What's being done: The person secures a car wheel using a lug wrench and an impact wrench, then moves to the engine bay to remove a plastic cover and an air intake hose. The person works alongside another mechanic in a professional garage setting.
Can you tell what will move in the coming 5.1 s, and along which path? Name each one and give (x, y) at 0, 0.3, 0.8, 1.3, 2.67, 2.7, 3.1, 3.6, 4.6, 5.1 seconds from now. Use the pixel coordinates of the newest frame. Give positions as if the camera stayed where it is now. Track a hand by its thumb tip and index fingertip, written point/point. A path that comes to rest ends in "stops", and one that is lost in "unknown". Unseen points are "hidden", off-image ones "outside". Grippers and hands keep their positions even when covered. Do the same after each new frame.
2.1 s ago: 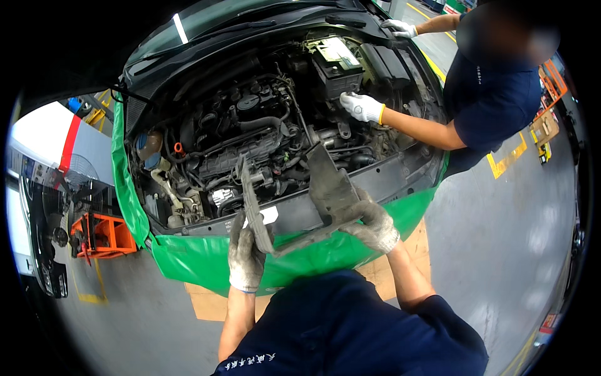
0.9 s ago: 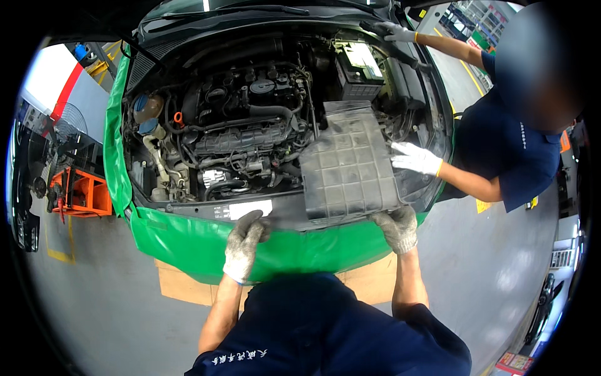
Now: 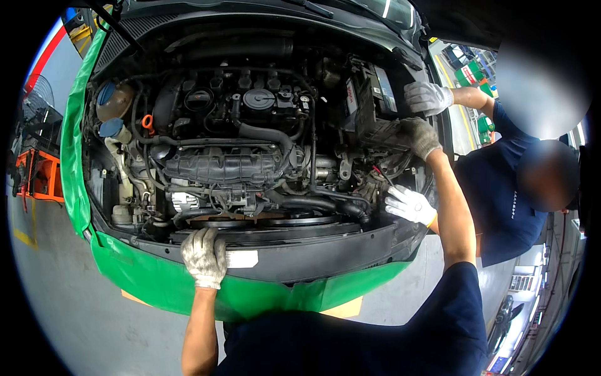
black ribbed plastic battery cover: (377, 124) (383, 135) (387, 121) stops
left hand: (220, 242)/(213, 230) (217, 243)/(212, 231) (217, 238)/(213, 230) (215, 230)/(211, 224) (294, 337)/(288, 331) (296, 339)/(290, 333) (329, 333)/(322, 330) (407, 317)/(403, 313) (381, 335)/(375, 330) (372, 353)/(366, 347)
right hand: (399, 134)/(401, 127) (404, 128)/(401, 120) (407, 179)/(411, 167) (335, 341)/(338, 337) outside outside outside outside outside outside

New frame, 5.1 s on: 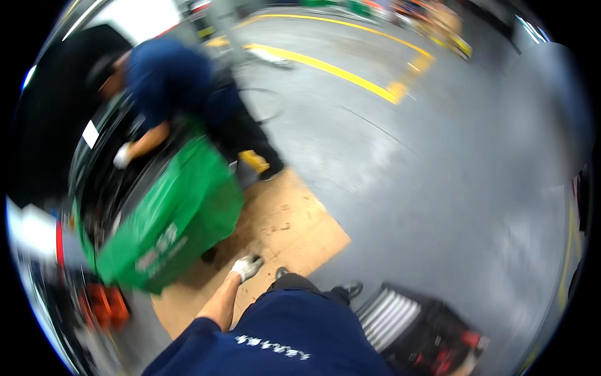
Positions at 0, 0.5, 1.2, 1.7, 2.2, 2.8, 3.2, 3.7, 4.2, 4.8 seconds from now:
black ribbed plastic battery cover: (118, 148) (118, 148) (118, 148) (118, 148) (118, 148) (118, 148) (118, 148) (118, 148) (118, 148) (140, 135)
small metal battery clamp: hidden hidden (119, 218) (109, 200) (138, 179) hidden hidden hidden hidden hidden
left hand: (262, 261)/(259, 259) (224, 248)/(227, 234) (115, 216)/(121, 215) (106, 201)/(110, 199) (137, 181)/(140, 181) (152, 155)/(155, 162) (151, 156)/(152, 162) (155, 158)/(157, 161) (158, 158)/(157, 160) (162, 154)/(164, 157)
right hand: (475, 333)/(476, 334) (407, 205)/(414, 188) (130, 202)/(134, 205) (142, 176)/(143, 174) (147, 173)/(148, 170) (150, 178)/(149, 175) (151, 180)/(150, 177) (152, 182)/(151, 178) (131, 165)/(132, 163) (145, 150)/(147, 149)

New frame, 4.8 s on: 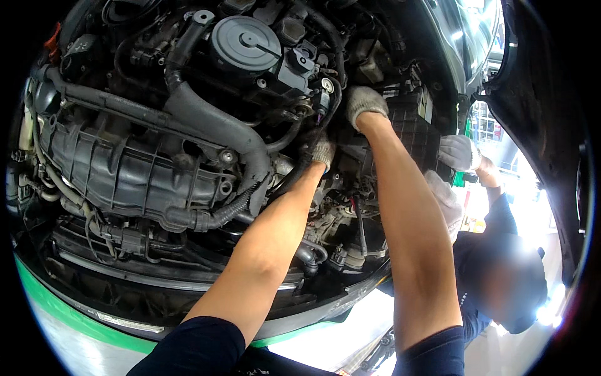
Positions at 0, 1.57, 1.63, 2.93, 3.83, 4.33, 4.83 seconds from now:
black ribbed plastic battery cover: (406, 127) (361, 144) (362, 147) (365, 154) (364, 152) (371, 154) (371, 154)
left hand: (332, 134)/(319, 124) (57, 295)/(50, 276) (57, 289)/(50, 269) (56, 281)/(50, 261) (59, 282)/(54, 264) (61, 260)/(57, 250) (96, 308)/(91, 300)
right hand: (352, 103)/(352, 100) (347, 103)/(346, 99) (348, 102)/(347, 98) (348, 109)/(345, 103) (346, 112)/(343, 108) (323, 327)/(332, 321) (260, 372)/(259, 371)

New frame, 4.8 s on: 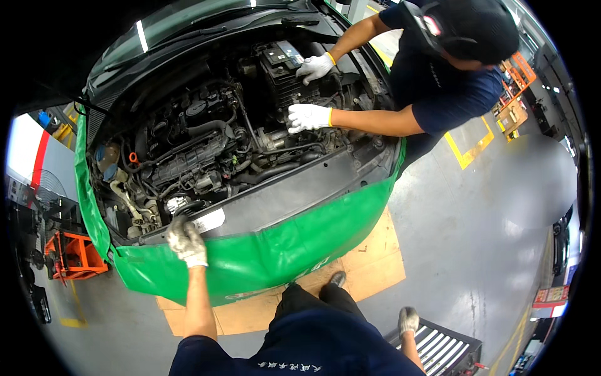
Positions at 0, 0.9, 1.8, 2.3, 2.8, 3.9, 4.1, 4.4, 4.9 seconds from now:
silver-fronted socket drawer: hidden (436, 375) (436, 375) (436, 375) (436, 375) (436, 375) outside outside (425, 357)
left hand: (189, 224)/(185, 219) (362, 281)/(353, 278) (464, 360)/(462, 361) (463, 374)/(456, 372) (452, 374)/(447, 372) outside outside outside (408, 344)/(399, 340)
right hand: (403, 309)/(404, 310) (426, 349)/(424, 347) outside outside outside unknown

